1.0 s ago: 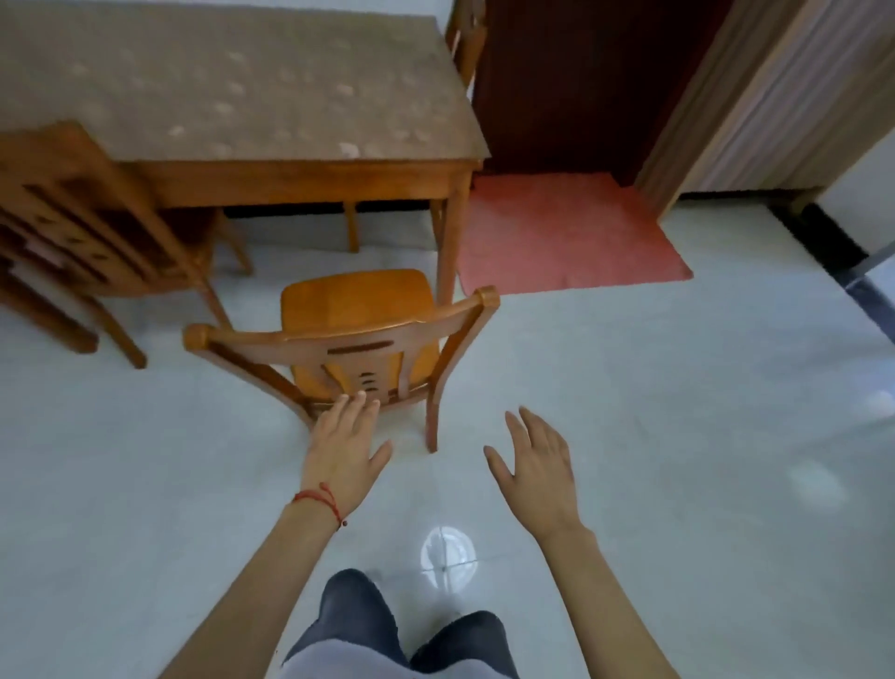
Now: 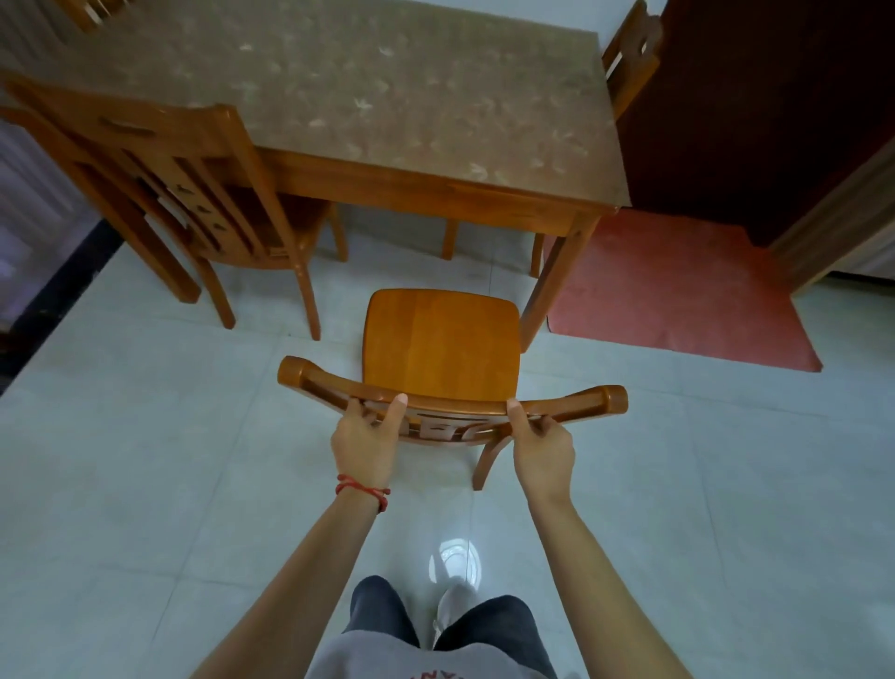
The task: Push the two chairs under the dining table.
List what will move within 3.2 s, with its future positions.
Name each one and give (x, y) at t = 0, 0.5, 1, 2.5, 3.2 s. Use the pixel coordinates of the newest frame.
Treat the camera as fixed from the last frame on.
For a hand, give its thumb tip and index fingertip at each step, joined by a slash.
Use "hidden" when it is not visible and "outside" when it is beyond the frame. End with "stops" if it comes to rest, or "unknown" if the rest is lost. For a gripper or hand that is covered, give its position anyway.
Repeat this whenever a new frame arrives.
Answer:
wooden dining chair: (441, 389) (452, 354) (450, 296) (450, 167) (442, 169)
left hand: (398, 389)/(384, 400) (399, 353)/(391, 374) (401, 285)/(396, 303) (422, 133)/(411, 163) (412, 141)/(406, 159)
right hand: (514, 396)/(506, 419) (510, 364)/(505, 384) (502, 297)/(503, 323) (490, 154)/(487, 176) (483, 151)/(484, 170)

